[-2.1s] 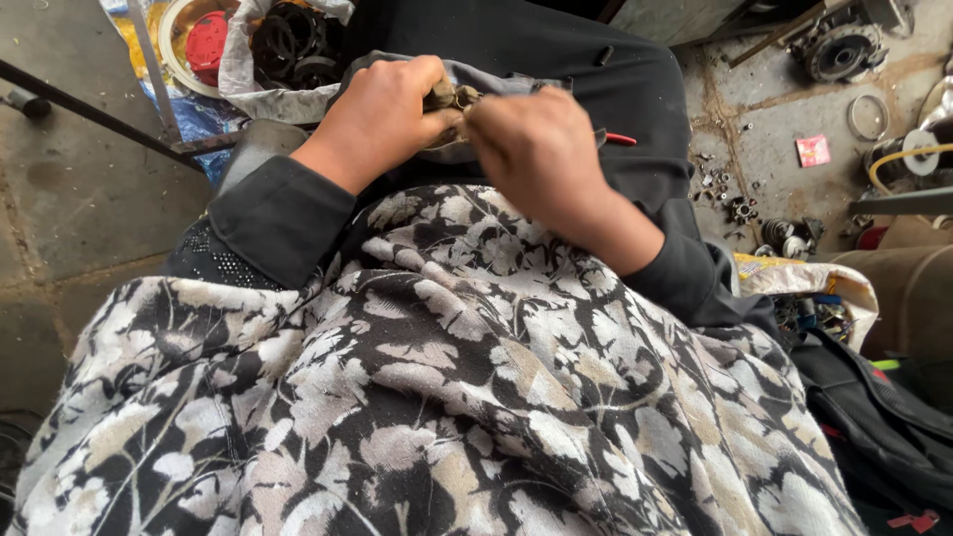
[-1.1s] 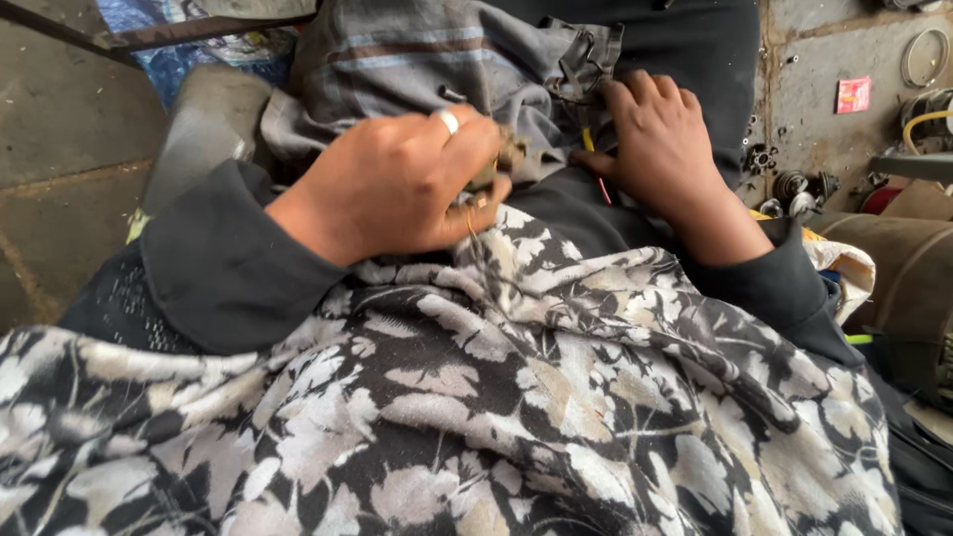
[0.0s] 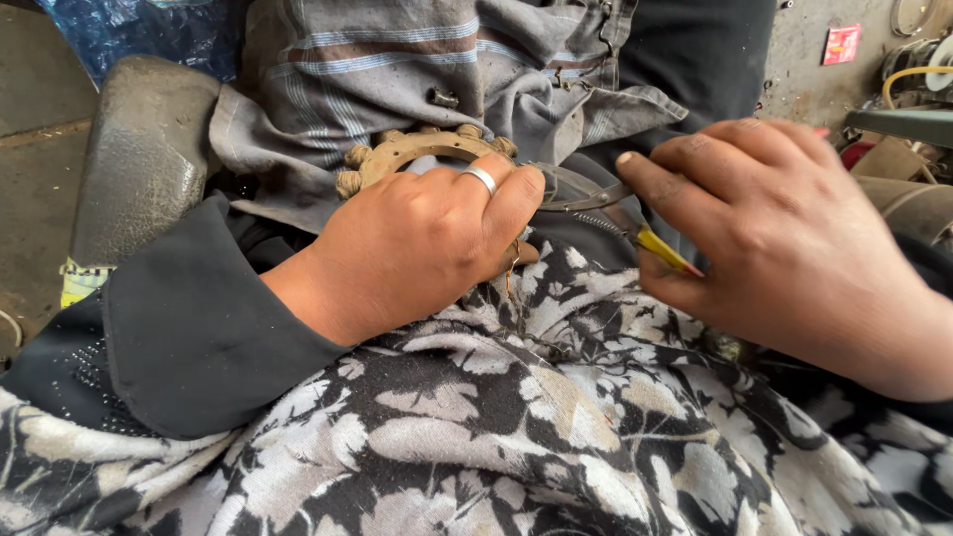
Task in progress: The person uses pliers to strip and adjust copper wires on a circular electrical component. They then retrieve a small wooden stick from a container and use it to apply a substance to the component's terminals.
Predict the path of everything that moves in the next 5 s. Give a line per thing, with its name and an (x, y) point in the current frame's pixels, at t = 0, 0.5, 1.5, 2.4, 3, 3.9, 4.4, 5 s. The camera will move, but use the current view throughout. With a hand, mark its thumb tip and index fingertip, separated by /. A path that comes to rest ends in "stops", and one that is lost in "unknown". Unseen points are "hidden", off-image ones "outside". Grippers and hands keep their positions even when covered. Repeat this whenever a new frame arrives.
toothed metal stator ring: (426, 156) (423, 162) (472, 159) (514, 205) (484, 148) (470, 106) (526, 158) (489, 79)
red and yellow handled pliers: (625, 220) (626, 203) (586, 113) stops
copper wire strand: (512, 275) (518, 272) (486, 231) (551, 138) (577, 186) (593, 218) (523, 58) (509, 202)
left hand: (504, 205)/(520, 164) (526, 249)/(538, 155) (510, 200)/(452, 137) (468, 205)/(452, 209) (459, 165)/(431, 157) (490, 137)/(453, 103) (462, 149)/(469, 151) (490, 97)/(448, 71)
right hand: (653, 255)/(628, 162) (682, 248)/(654, 164) (542, 303)/(530, 267) outside/(623, 27) (701, 256)/(668, 247) (741, 275)/(681, 233) outside (478, 327)/(466, 307)

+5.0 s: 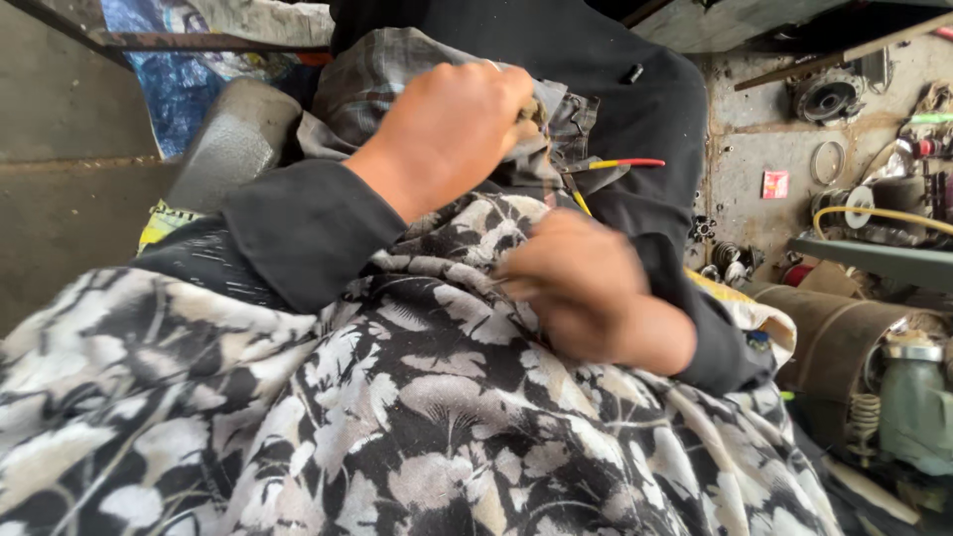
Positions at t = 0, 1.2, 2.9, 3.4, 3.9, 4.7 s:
toothed metal stator ring: (529, 116) (533, 136) (417, 119) (402, 130) (416, 112) (416, 20)
copper wire strand: (546, 186) (591, 109) outside stops
left hand: (527, 130)/(500, 107) (515, 151)/(503, 137) (385, 55)/(390, 39) (373, 67)/(377, 53) (389, 51)/(394, 36) (591, 197)/(587, 70)
right hand: (518, 275)/(511, 255) (699, 2)/(681, 17) unknown

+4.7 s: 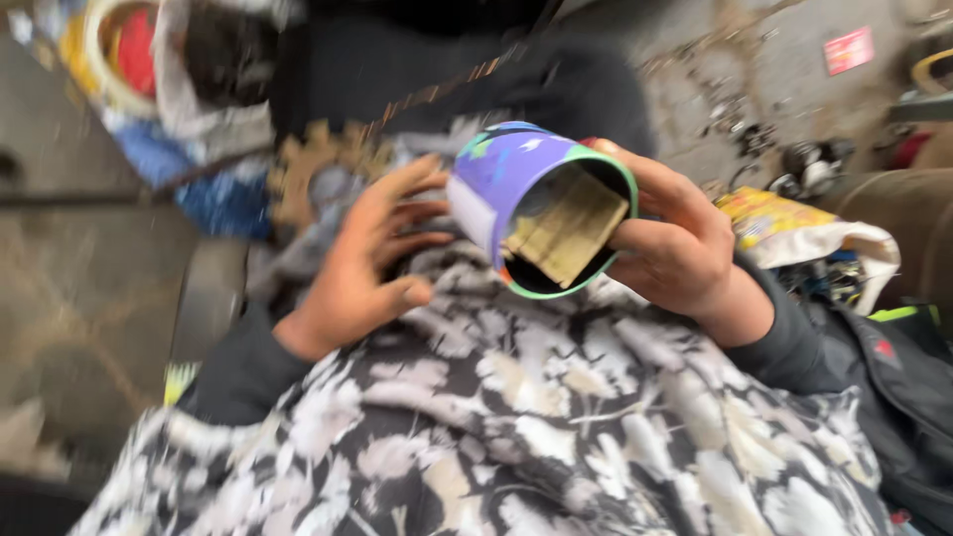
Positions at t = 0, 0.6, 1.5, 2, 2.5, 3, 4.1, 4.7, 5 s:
colorful round tin: (542, 208) (478, 258) (483, 262) (485, 263) (478, 265) (466, 245) (474, 230) (480, 241) (485, 255)
folded yellowish paper: (566, 223) (463, 247) (489, 245) (484, 247) (481, 248) (463, 240) (477, 249) (484, 253) (489, 271)
left hand: (425, 295)/(421, 173) (430, 293)/(443, 197) (452, 308)/(458, 203) (453, 298)/(456, 200) (450, 299)/(453, 201) (447, 288)/(453, 206) (441, 256)/(452, 187) (447, 267)/(448, 191) (449, 283)/(453, 194)
right hand: (576, 245)/(605, 214) (504, 327)/(485, 257) (494, 308)/(465, 289) (538, 302)/(493, 281) (519, 297)/(496, 281) (467, 292)/(476, 291) (520, 249)/(487, 217) (535, 225)/(517, 211) (530, 242)/(509, 229)

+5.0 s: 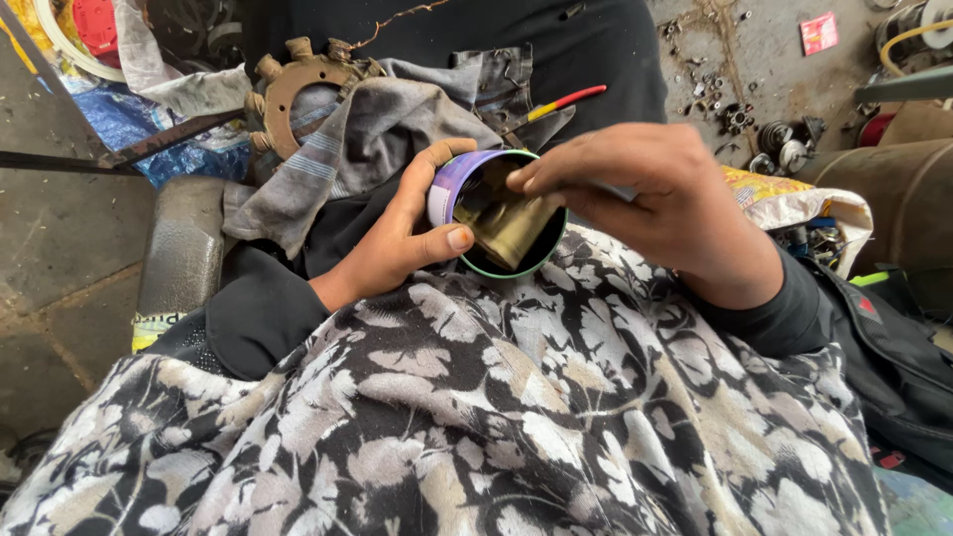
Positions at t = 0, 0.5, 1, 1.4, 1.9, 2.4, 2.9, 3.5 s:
colorful round tin: (499, 211) (488, 212) (490, 219) (487, 213) (502, 184) (500, 192) (522, 163) (642, 77)
folded yellowish paper: (515, 220) (499, 241) (505, 252) (506, 253) (488, 217) (495, 202) (494, 185) (585, 98)
left hand: (462, 236)/(467, 146) (465, 240)/(465, 152) (477, 270)/(472, 156) (480, 262)/(470, 147) (462, 206)/(465, 137) (450, 192)/(460, 137) (452, 157)/(474, 106) (510, 72)/(534, 10)
right hand: (562, 192)/(542, 175) (509, 209)/(507, 182) (532, 236)/(526, 212) (532, 224)/(540, 218) (509, 206)/(511, 187) (662, 82)/(659, 73) (531, 220)/(509, 145) (605, 163)/(609, 126)

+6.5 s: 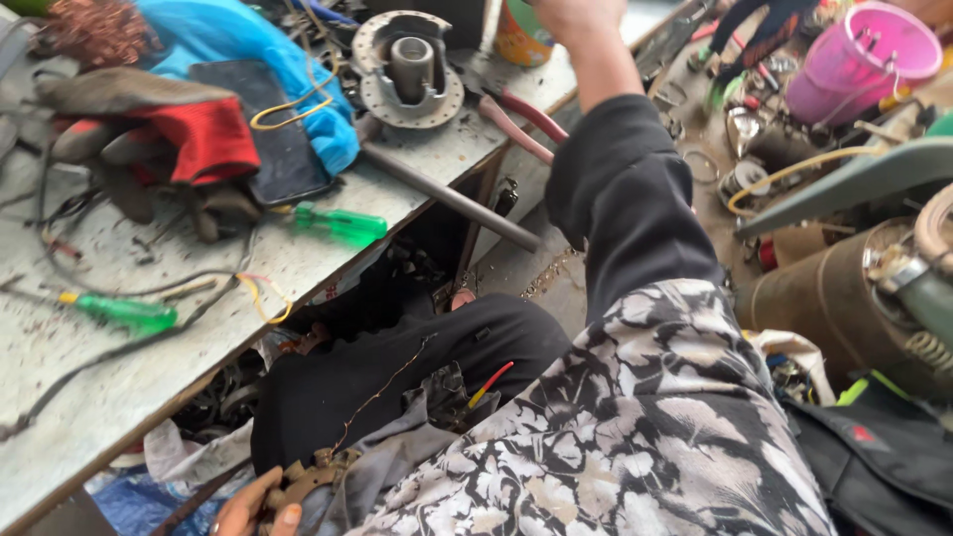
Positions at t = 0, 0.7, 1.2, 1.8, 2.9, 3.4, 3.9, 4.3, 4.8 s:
toothed metal stator ring: (310, 485) outside outside outside (237, 515) (257, 485) (251, 491) (288, 484) (288, 484)
red and yellow handled pliers: (474, 399) (474, 399) (474, 399) (474, 399) (474, 399) (448, 391) (454, 370) (394, 429) (328, 496)
copper wire strand: (381, 390) (344, 435) (320, 431) (309, 428) (321, 395) (336, 364) (332, 370) (355, 367) (355, 367)
colorful round tin: (524, 30) (360, 287) (360, 287) (360, 287) (360, 287) hidden hidden hidden hidden
left hand: (298, 496)/(275, 464) outside/(260, 522) outside/(247, 521) outside/(227, 525) (259, 521)/(216, 499) (267, 496)/(231, 479) (265, 504)/(213, 481) (351, 518)/(334, 475) (328, 508)/(327, 493)
right hand: (558, 6)/outside (492, 174)/(485, 152) (511, 192)/(500, 169) (584, 223)/(571, 198) (459, 389)/(451, 384) (465, 378)/(447, 369) (481, 368)/(465, 361) (428, 432)/(414, 420) (388, 506)/(371, 495)

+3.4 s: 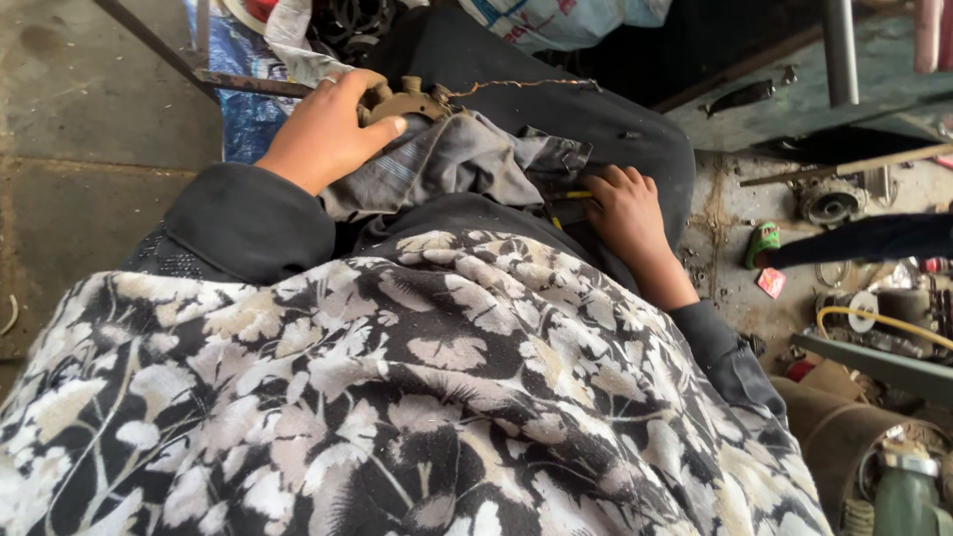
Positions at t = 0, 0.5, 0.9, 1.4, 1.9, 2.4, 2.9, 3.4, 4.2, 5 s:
toothed metal stator ring: (402, 107) (404, 103) (472, 114) (472, 114) (472, 114) (472, 114) (475, 112) (482, 121) (516, 154) (523, 128)
red and yellow handled pliers: (563, 201) (617, 180) (548, 171) (483, 157) (496, 164) (568, 138) (555, 157) (580, 212) hidden (593, 243)
copper wire strand: (518, 83) (515, 83) (561, 91) (561, 91) (561, 91) (561, 91) (586, 121) (575, 125) (545, 176) (547, 164)
left hand: (399, 125)/(377, 83) (399, 128)/(380, 63) (492, 194)/(503, 149) (474, 171)/(476, 160) (482, 172)/(485, 165) (481, 116)/(480, 67) (470, 124)/(457, 72) (472, 136)/(463, 111) (515, 168)/(516, 142) (508, 142)/(504, 122)
right hand: (591, 203)/(585, 182) (645, 198)/(641, 179) (578, 199)/(575, 179) (549, 206)/(524, 192) (557, 216)/(486, 167) (553, 194)/(544, 141) (554, 209)/(571, 144) (576, 216)/(591, 170) (546, 188)/(557, 182) (566, 187)/(571, 188)

